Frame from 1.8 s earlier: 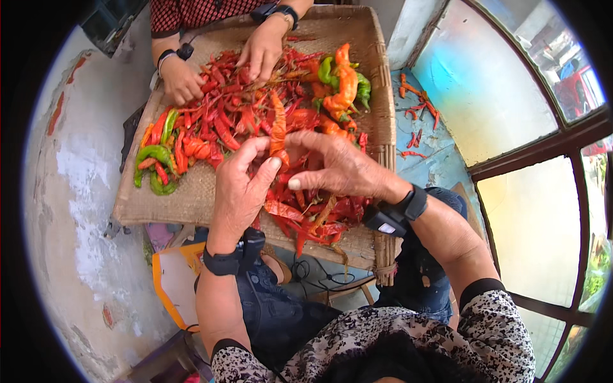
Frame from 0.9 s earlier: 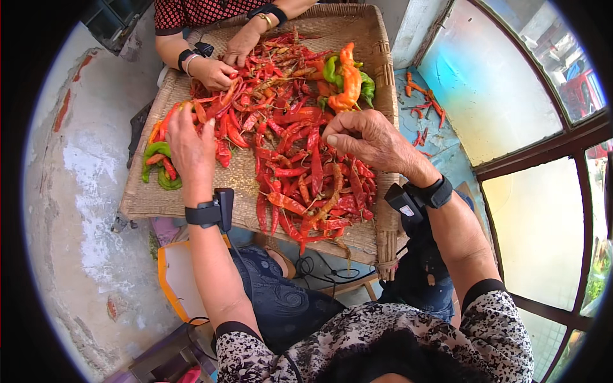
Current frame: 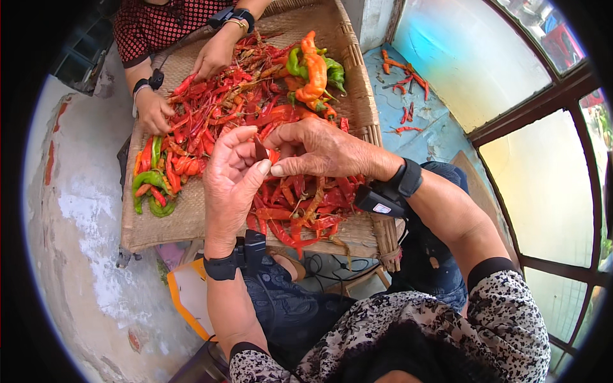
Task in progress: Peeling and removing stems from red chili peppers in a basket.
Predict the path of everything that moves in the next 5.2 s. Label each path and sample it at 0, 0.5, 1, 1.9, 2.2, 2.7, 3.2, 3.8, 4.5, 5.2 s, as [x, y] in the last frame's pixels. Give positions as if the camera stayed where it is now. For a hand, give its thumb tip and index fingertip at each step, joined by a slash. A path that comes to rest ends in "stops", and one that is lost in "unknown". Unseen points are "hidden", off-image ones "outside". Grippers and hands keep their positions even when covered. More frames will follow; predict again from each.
small orange-red chili: hidden hidden hidden hidden [279, 148] [257, 145] [252, 147] hidden hidden hidden
curved glossy red chili: hidden hidden hidden hidden hidden hidden [273, 128] [283, 109] [292, 123] [208, 111]
left hand: [264, 158]/[251, 130] [192, 143]/[178, 136] [239, 134]/[233, 122] [270, 150]/[259, 136] [277, 153]/[274, 138] [279, 150]/[269, 125] [271, 143]/[267, 128] [279, 147]/[271, 134] [276, 141]/[272, 136] [287, 147]/[279, 133]
right hand: [271, 173]/[265, 141] [295, 116]/[291, 115] [293, 128]/[288, 113] [301, 105]/[303, 102] [301, 121]/[298, 111] [281, 150]/[284, 145] [285, 157]/[290, 142] [281, 146]/[282, 149] [283, 136]/[287, 139] [284, 140]/[289, 140]

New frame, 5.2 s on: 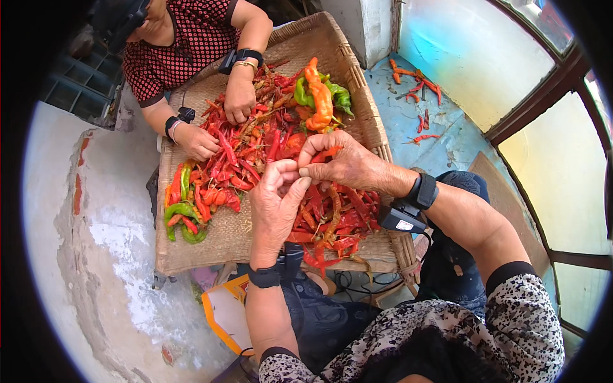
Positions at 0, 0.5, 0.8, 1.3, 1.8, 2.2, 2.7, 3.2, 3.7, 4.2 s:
long smooth bright red chili: hidden [302, 159] [302, 159] [293, 191] [325, 214] stops
long crimson chili: hidden hidden hidden hidden [315, 201] [311, 180] [214, 152] [227, 133] hidden hidden
left hand: [305, 176]/[297, 164] [240, 165]/[226, 148] [280, 172]/[283, 148] [276, 195]/[277, 181] [294, 210]/[303, 191] [303, 188]/[291, 170] [220, 162]/[212, 154] [271, 187]/[267, 182] [265, 176]/[266, 171] [264, 181]/[260, 177]
right hand: [301, 171]/[305, 170] [326, 122]/[326, 126] [326, 114]/[328, 122] [315, 135]/[319, 139] [324, 188]/[315, 181] [323, 176]/[309, 164] [319, 158]/[312, 144] [320, 169]/[316, 163] [303, 186]/[299, 174] [310, 157]/[304, 147]

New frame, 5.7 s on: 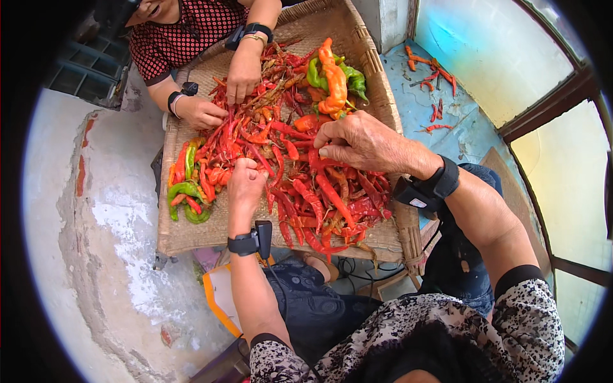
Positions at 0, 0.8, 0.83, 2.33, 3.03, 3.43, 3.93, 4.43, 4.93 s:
long tapered red chili: hidden hidden hidden hidden hidden [275, 154] [280, 137] [230, 123] [231, 140]
left hand: [266, 172]/[253, 166] [234, 152]/[230, 149] [241, 156]/[240, 155] [269, 150]/[260, 151] [297, 158]/[282, 144] [249, 145]/[246, 145] [280, 137]/[271, 126] [224, 137]/[213, 129] [281, 149]/[274, 133]
right hand: [323, 152]/[322, 145] [314, 155]/[313, 150] [313, 153]/[313, 149] [318, 143]/[314, 128] [309, 173]/[315, 167] [313, 137]/[316, 136] [318, 147]/[316, 134] [324, 144]/[326, 141] [329, 137]/[333, 133]

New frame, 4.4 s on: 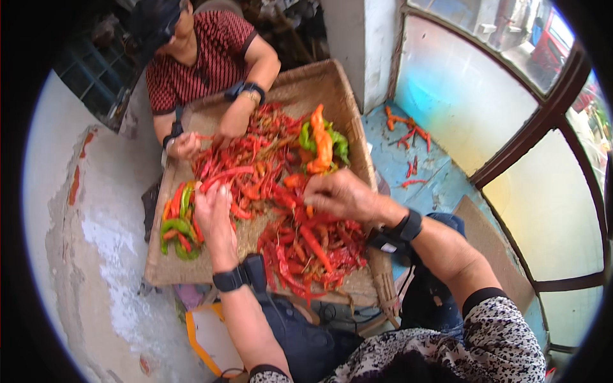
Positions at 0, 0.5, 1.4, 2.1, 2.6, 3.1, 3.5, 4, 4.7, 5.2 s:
long tapered red chili: [225, 175] [223, 191] hidden hidden hidden hidden hidden hidden hidden hidden
slender red chili: hidden hidden hidden [273, 197] [213, 185] hidden hidden hidden hidden hidden
twisted red chili: hidden hidden hidden hidden hidden hidden hidden [289, 222] [276, 221] [204, 184]
left hand: [220, 188]/[209, 179] [267, 204]/[262, 189] [249, 199]/[242, 187] [279, 212]/[269, 201] [218, 190]/[206, 185] [266, 215]/[282, 196] [280, 217]/[282, 195] [281, 234]/[279, 224] [255, 209]/[256, 206] [204, 191]/[194, 181]
right hand: [308, 201]/[310, 199] [313, 195]/[316, 192] [301, 171]/[304, 182] [289, 212]/[287, 198] [297, 191]/[295, 184] [300, 190]/[302, 189] [314, 178]/[311, 174] [307, 209]/[299, 199] [304, 215]/[304, 209] [302, 189]/[311, 187]

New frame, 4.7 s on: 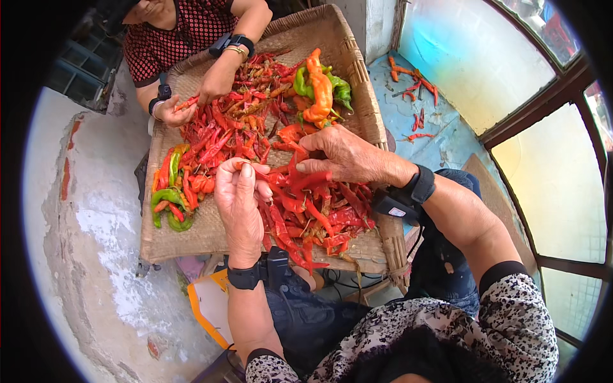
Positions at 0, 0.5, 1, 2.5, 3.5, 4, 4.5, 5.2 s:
twisted red chili: [271, 177] [187, 144] hidden hidden hidden hidden hidden hidden
tapered orange-red chili: [283, 146] [283, 146] [260, 150] hidden hidden hidden hidden hidden
dark red chili: hidden hidden hidden hidden [302, 177] [297, 169] [219, 156] hidden
left hand: [245, 165]/[246, 162] [187, 151]/[176, 142] [248, 146]/[249, 144] [266, 163]/[263, 155] [283, 177]/[286, 168] [281, 161]/[280, 158] [209, 161]/[198, 151] [280, 164]/[278, 157]
right hand: [303, 169]/[303, 162] [300, 138]/[310, 136] [292, 164]/[288, 149] [307, 157]/[301, 148] [297, 139]/[299, 136] [293, 166]/[285, 157] [306, 140]/[304, 133] [292, 164]/[292, 147]

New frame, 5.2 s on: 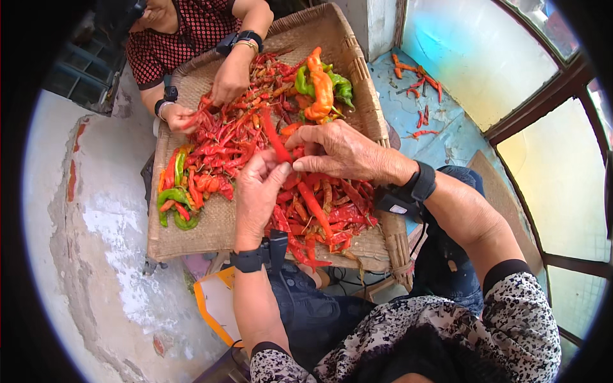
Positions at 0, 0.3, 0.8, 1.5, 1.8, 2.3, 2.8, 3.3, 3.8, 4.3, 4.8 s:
long red chili: [275, 137] [307, 150] [200, 140] hidden hidden hidden hidden hidden hidden hidden hidden
narrow red chili: hidden hidden hidden [288, 171] [273, 160] hidden hidden hidden hidden hidden hidden
broad red chili: hidden hidden hidden hidden hidden hidden [290, 156] [280, 157] [290, 128] [297, 133] hidden
left hand: [287, 166]/[286, 159] [311, 176]/[307, 170] [250, 168]/[243, 152] [297, 175]/[296, 173] [273, 157]/[276, 155] [284, 151]/[280, 127] [287, 158]/[284, 152] [284, 170]/[283, 166] [293, 148]/[288, 157] [281, 157]/[284, 153] [271, 160]/[260, 151]
right hand: [300, 166]/[299, 150] [305, 172]/[320, 164] [312, 133]/[310, 130] [306, 187]/[307, 170] [306, 170]/[304, 162] [321, 106]/[316, 102] [324, 102]/[321, 97] [298, 129]/[293, 121] [286, 139]/[296, 144] [289, 140]/[289, 142] [306, 114]/[308, 119]

